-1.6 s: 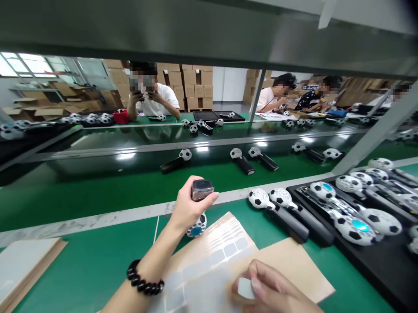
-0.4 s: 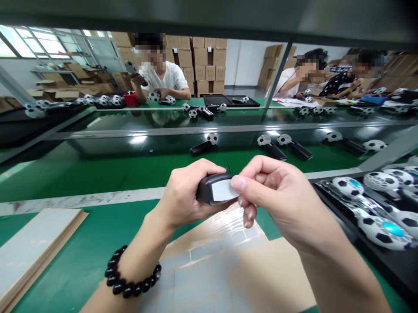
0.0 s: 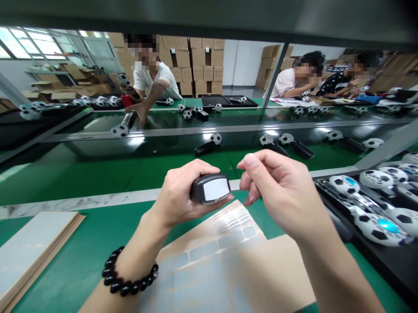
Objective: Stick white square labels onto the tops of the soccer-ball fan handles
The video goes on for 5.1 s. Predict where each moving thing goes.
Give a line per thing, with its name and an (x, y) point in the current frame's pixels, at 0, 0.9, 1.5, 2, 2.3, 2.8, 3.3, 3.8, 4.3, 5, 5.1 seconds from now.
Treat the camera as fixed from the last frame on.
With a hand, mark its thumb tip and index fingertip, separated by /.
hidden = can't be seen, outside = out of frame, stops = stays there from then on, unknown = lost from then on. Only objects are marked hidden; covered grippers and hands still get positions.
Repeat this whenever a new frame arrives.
soccer-ball fan with black handle: (208, 189) (205, 147) stops
soccer-ball fan with black handle: (208, 144) (208, 144) (240, 149) (230, 155) (207, 170) hidden hidden hidden (219, 183) (213, 179) (218, 179)
white square label: hidden hidden hidden hidden hidden (230, 188) (229, 183) (225, 184) (225, 184) (218, 180) (222, 180)
left hand: (232, 197)/(219, 177) (210, 153)/(205, 145) (219, 155)/(228, 147) (208, 143)/(199, 131) (202, 153)/(187, 141) (233, 191)/(225, 168) (234, 189)/(226, 169) (235, 190)/(227, 170) (232, 189)/(227, 170) (231, 188)/(220, 165) (231, 191)/(222, 165)
right hand: (231, 161)/(234, 178) (271, 229)/(262, 235) (249, 297)/(242, 296) unknown

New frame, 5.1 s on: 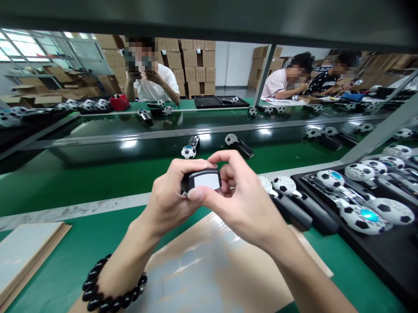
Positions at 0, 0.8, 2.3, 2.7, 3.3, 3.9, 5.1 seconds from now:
soccer-ball fan with black handle: (199, 182) (186, 146) stops
soccer-ball fan with black handle: (191, 147) (191, 147) (174, 171) (195, 179) (199, 187) (203, 188) (202, 182)
white square label: hidden hidden hidden hidden (213, 192) (214, 193) (209, 182)
left hand: (217, 192)/(206, 167) (200, 152)/(194, 146) (197, 158)/(190, 161) (209, 185)/(204, 168) (202, 189)/(209, 176) (209, 192)/(213, 178) (213, 193)/(207, 174)
right hand: (192, 185)/(210, 167) (262, 234)/(257, 244) unknown

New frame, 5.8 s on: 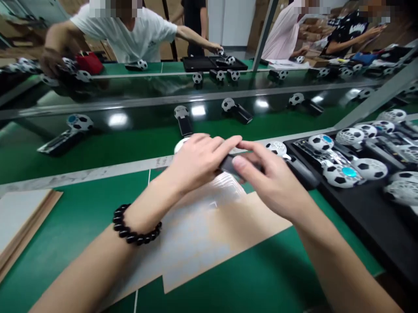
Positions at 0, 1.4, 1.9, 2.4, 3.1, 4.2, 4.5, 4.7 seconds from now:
soccer-ball fan with black handle: (219, 159) (178, 154) (171, 154) (176, 154) (177, 155) (193, 117) stops
soccer-ball fan with black handle: (67, 133) (67, 133) (67, 133) (67, 133) (67, 133) (67, 133) (157, 120) (120, 117)
white square label: hidden (205, 172) (183, 154) (184, 154) (183, 153) hidden hidden hidden
left hand: (220, 160)/(233, 142) (209, 163)/(199, 146) (205, 158)/(196, 144) (202, 155)/(197, 144) (203, 156)/(196, 144) (184, 131)/(182, 123) (157, 122)/(150, 117) (127, 104)/(117, 104)
right hand: (239, 159)/(237, 147) (202, 165)/(222, 170) (188, 146)/(199, 152) (191, 149)/(200, 152) (189, 148)/(196, 154) (235, 203)/(235, 217) (204, 232)/(203, 233) (204, 229)/(203, 233)

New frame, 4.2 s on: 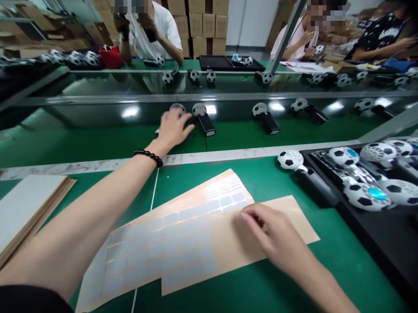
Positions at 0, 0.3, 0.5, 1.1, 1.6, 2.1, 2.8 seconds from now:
soccer-ball fan with black handle: (174, 114) (174, 116) (154, 126) (161, 138) (197, 161) (194, 162) (192, 161)
white square label: hidden hidden hidden hidden (213, 166) (205, 163) (204, 161)
tan label backing sheet: (235, 241) (235, 241) (235, 241) (235, 234) (222, 261) stops
left hand: (195, 129)/(194, 121) (170, 117)/(163, 112) (143, 97)/(133, 96) (159, 100)/(160, 107) (227, 174)/(217, 149) (229, 176)/(221, 148) (230, 176)/(221, 148)
right hand: (244, 211)/(242, 225) (208, 236)/(206, 237) (208, 233)/(206, 236) (213, 237)/(214, 244) (217, 157)/(235, 168) (209, 152)/(224, 161) (204, 158)/(222, 161)

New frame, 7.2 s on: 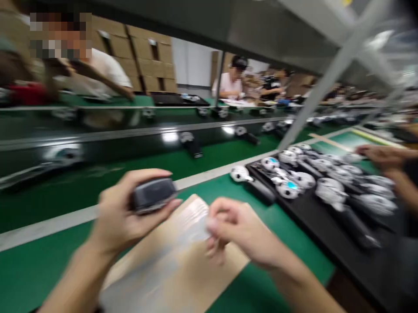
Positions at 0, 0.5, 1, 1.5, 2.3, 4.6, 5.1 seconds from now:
soccer-ball fan with black handle: hidden (137, 212) (140, 212) (141, 212) (140, 212) (191, 149) (191, 149)
soccer-ball fan with black handle: (44, 166) (44, 166) (44, 166) (44, 166) (44, 166) hidden (157, 201)
white square label: (200, 229) (152, 209) (154, 210) (154, 208) (152, 210) hidden hidden
tan label backing sheet: (193, 274) (193, 274) (193, 274) (193, 274) (193, 274) (204, 261) (205, 266)
right hand: (192, 228)/(203, 233) (148, 209)/(164, 201) (157, 201)/(166, 202) (155, 206)/(166, 202) (157, 201)/(166, 204) (175, 282)/(170, 277) (173, 204)/(190, 207)

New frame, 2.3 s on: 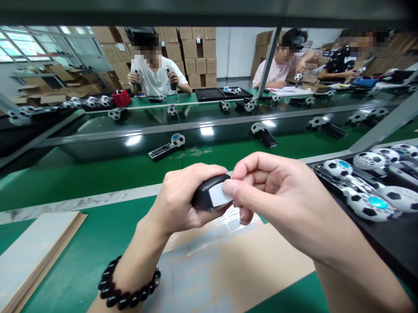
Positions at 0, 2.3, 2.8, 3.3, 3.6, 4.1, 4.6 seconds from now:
soccer-ball fan with black handle: (207, 193) (248, 138) stops
soccer-ball fan with black handle: (167, 147) hidden (218, 186) (217, 187) (218, 188) (218, 186) (215, 191)
white square label: hidden hidden (246, 199) (230, 189) (230, 189) (228, 186) (212, 193)
tan label backing sheet: (240, 270) (245, 251) (246, 256) stops
right hand: (224, 187)/(234, 192) (219, 259)/(215, 253) (243, 193)/(255, 199) (226, 185)/(242, 186) (227, 186)/(243, 187) (230, 179)/(238, 187) (208, 183)/(226, 180)

